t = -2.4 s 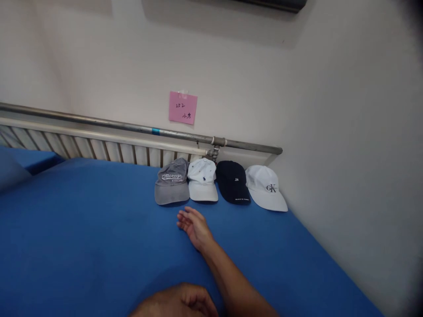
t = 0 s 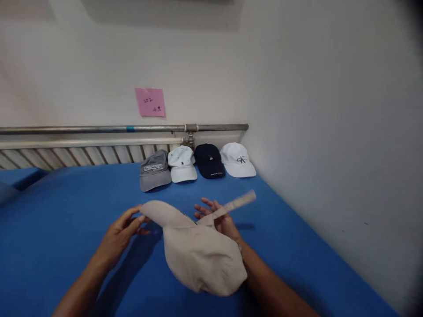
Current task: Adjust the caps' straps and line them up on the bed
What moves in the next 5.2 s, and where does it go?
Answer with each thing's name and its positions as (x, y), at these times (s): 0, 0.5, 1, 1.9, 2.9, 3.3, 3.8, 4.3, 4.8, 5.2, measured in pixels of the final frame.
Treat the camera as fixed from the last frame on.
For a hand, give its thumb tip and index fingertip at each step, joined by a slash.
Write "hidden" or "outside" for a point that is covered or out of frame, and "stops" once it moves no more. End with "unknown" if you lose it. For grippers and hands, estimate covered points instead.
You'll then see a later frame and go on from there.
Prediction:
beige cap with metal buckle: (198, 249) (170, 257) (164, 248) (181, 214) (167, 219) (164, 219) (165, 220) (163, 219) (165, 217) (167, 220)
left hand: (148, 218)/(147, 208) (160, 213)/(161, 211) unknown
right hand: (211, 198)/(201, 202) (199, 218)/(194, 215) (186, 248)/(180, 237) (202, 211)/(201, 206) (195, 243)/(184, 247) (198, 244)/(183, 242) (183, 265)/(171, 270) (185, 265)/(174, 254) (179, 224)/(177, 235) (184, 217)/(178, 221)

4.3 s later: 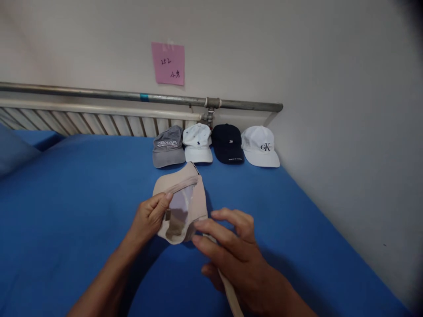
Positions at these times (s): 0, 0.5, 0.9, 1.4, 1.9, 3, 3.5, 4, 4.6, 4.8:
beige cap with metal buckle: (180, 203) (183, 201) (183, 204) (183, 205) (184, 202) (185, 213) stops
left hand: (172, 194)/(164, 214) (174, 202)/(168, 220) (164, 235)/(173, 221) (172, 237)/(178, 238) (175, 226)/(179, 229) (173, 226)/(169, 236) (179, 229)/(172, 241) (178, 228)/(173, 241) (181, 225)/(175, 234) (183, 227)/(182, 228)
right hand: (205, 260)/(195, 247) (196, 209)/(192, 219) (200, 202)/(193, 204) (206, 199)/(202, 204) (198, 214)/(195, 221) (189, 234)/(189, 243) (190, 237)/(191, 246) (190, 237)/(193, 246) (190, 235)/(190, 243) (188, 236)/(188, 243)

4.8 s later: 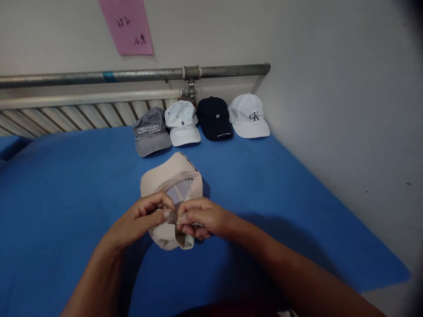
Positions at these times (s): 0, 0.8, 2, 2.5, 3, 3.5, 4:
left hand: (172, 211)/(172, 213) (169, 207)/(170, 208) (177, 210)/(176, 209) (166, 199)/(168, 210) (178, 217)/(170, 228) (183, 224)/(173, 227) (181, 230)/(188, 212)
right hand: (179, 219)/(179, 226) (185, 217)/(185, 205) (182, 222)/(181, 209) (183, 220)/(179, 215) (175, 234)/(181, 218) (178, 238)/(188, 228) (181, 243)/(185, 231)

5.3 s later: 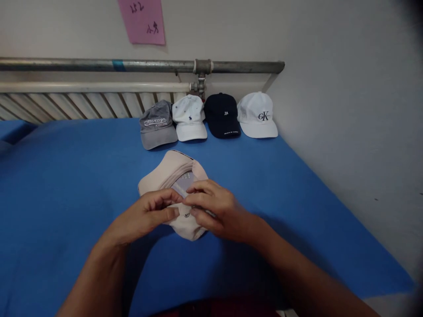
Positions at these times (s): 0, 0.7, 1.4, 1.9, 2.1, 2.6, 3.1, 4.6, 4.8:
left hand: (182, 209)/(184, 208) (186, 217)/(190, 201) (184, 215)/(188, 202) (183, 236)/(181, 243) (186, 232)/(189, 233) (188, 205)/(189, 195) (192, 208)/(192, 194) (191, 206)/(190, 192) (191, 205)/(189, 192)
right hand: (194, 208)/(182, 202) (195, 220)/(193, 217) (191, 222)/(188, 225) (186, 236)/(181, 241) (190, 232)/(184, 237) (193, 213)/(192, 216) (201, 209)/(201, 216) (196, 209)/(198, 215) (192, 210)/(197, 212)

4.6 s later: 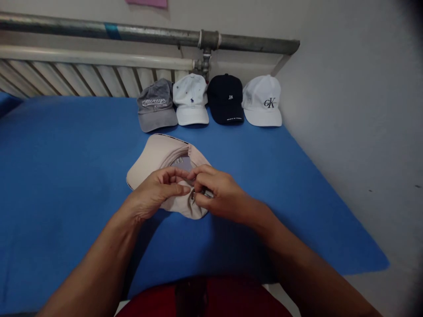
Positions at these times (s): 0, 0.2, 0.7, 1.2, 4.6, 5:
beige cap with metal buckle: (172, 174) (172, 175) (172, 175) (174, 176) (179, 184) (179, 184)
left hand: (192, 189)/(191, 176) (192, 188)/(190, 175) (191, 188)/(189, 176) (187, 183)/(182, 173) (106, 243)/(103, 242) (103, 249)/(105, 240)
right hand: (196, 192)/(199, 198) (192, 193)/(198, 195) (196, 190)/(194, 186) (206, 189)/(197, 181) (254, 166)/(249, 170) (253, 165)/(245, 164)

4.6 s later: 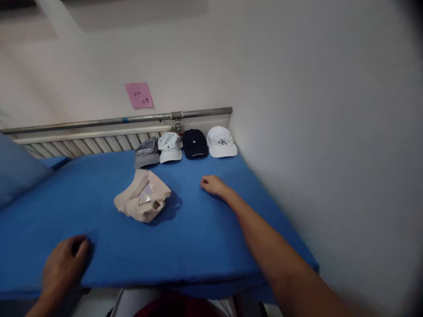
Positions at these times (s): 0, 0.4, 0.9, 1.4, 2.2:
beige cap with metal buckle: (143, 196) (143, 196) (143, 196) (143, 196) (134, 196)
left hand: (86, 237)/(85, 240) (82, 240)/(86, 238) (78, 242)/(83, 238) (79, 242)/(84, 239) (148, 218)/(140, 223)
right hand: (204, 184)/(201, 188) (203, 183)/(200, 185) (203, 185)/(201, 185) (205, 185)/(202, 186) (176, 204)/(158, 194)

